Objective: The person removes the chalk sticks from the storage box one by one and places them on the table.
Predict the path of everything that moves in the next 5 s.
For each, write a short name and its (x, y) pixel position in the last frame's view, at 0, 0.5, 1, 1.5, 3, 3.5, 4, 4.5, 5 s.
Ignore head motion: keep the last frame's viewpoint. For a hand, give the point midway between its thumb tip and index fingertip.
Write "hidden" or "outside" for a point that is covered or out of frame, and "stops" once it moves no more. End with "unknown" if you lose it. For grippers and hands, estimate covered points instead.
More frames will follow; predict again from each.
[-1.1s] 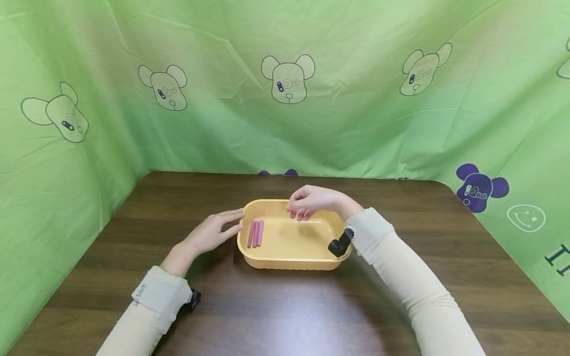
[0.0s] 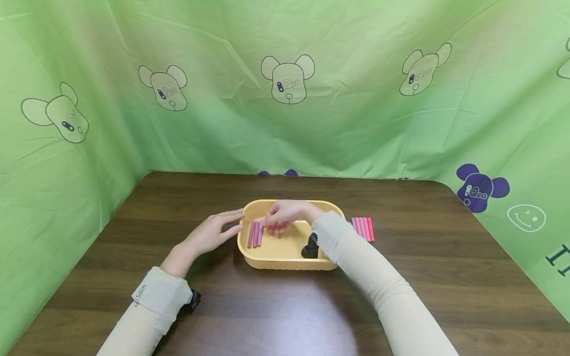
lilac pink chalk stick: (260, 233) (260, 233) (260, 235) (261, 235) (273, 219) (283, 216) (293, 216) (309, 213) (326, 213)
right hand: (281, 227) (278, 231) (276, 231) (277, 231) (289, 216) (299, 214) (309, 214) (324, 212) (342, 212)

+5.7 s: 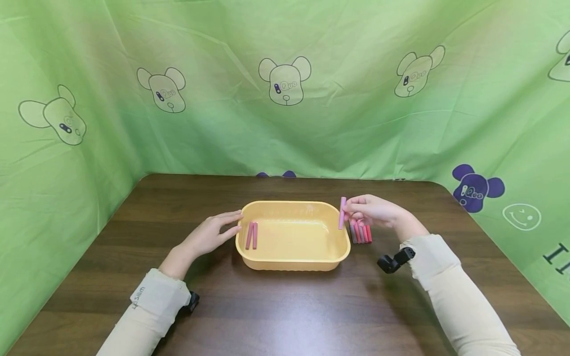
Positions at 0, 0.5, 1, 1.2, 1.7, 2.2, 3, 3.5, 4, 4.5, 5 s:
lilac pink chalk stick: (342, 213) (355, 216) (368, 221) (372, 222) (377, 226) (373, 230) stops
right hand: (358, 212) (371, 215) (384, 219) (388, 220) (393, 225) (390, 228) (359, 209) (321, 208) (300, 214) (288, 218) (279, 227)

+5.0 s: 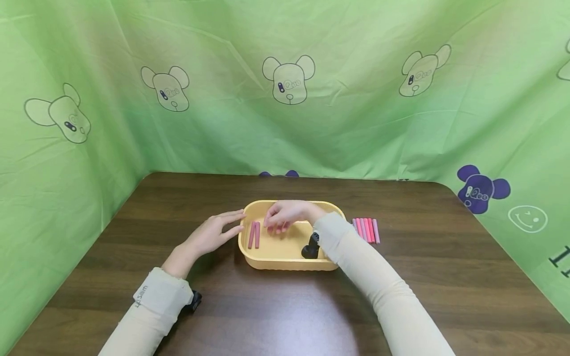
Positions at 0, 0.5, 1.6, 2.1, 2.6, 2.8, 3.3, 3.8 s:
pink chalk stick: (257, 235) (257, 235) (257, 235) (259, 235) (261, 233) (262, 230) (270, 224) (280, 220)
right hand: (281, 227) (277, 233) (274, 233) (274, 233) (276, 230) (277, 227) (285, 222) (294, 217)

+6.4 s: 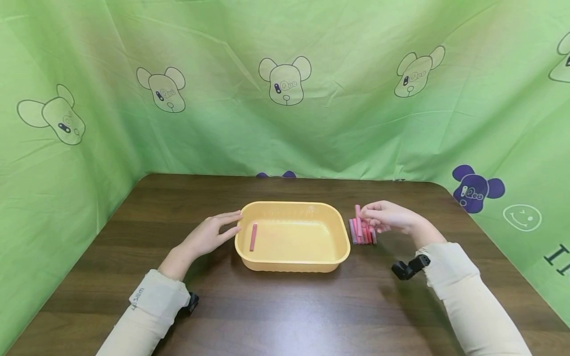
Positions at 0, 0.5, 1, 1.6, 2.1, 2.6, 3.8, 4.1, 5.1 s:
pink chalk stick: (359, 221) (373, 225) (380, 229) stops
right hand: (375, 218) (389, 223) (397, 227) (392, 230) (391, 229) (374, 213) (304, 210) (295, 212) (272, 231)

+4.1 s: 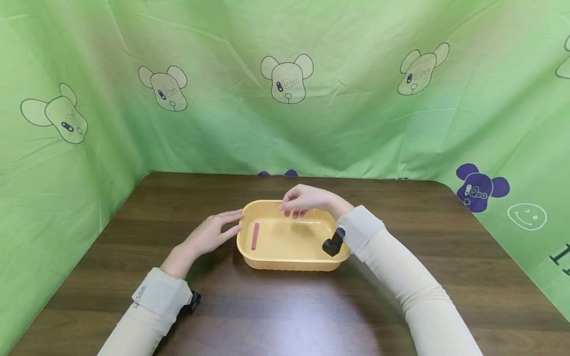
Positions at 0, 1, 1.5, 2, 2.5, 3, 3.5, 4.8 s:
dusty rose chalk stick: (256, 235) (256, 235) (255, 237) (255, 236) (256, 236) (256, 236) (256, 234) (276, 218)
right hand: (297, 211) (274, 230) (272, 235) (270, 235) (271, 234) (270, 235) (271, 232) (292, 215)

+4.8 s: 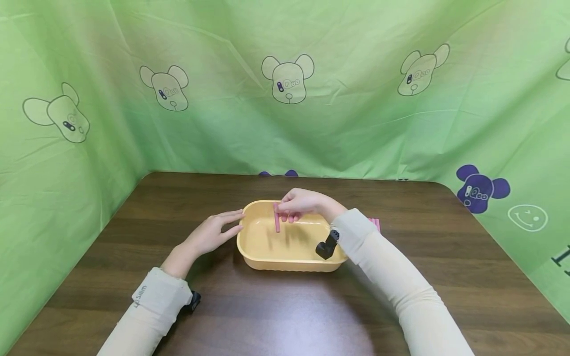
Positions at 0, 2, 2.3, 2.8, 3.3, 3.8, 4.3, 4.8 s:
dusty rose chalk stick: (276, 218) (336, 214) (345, 215) (362, 218) (377, 222) (385, 227) stops
right hand: (292, 215) (353, 213) (362, 214) (379, 216) (394, 220) (402, 224) (404, 227) (399, 228)

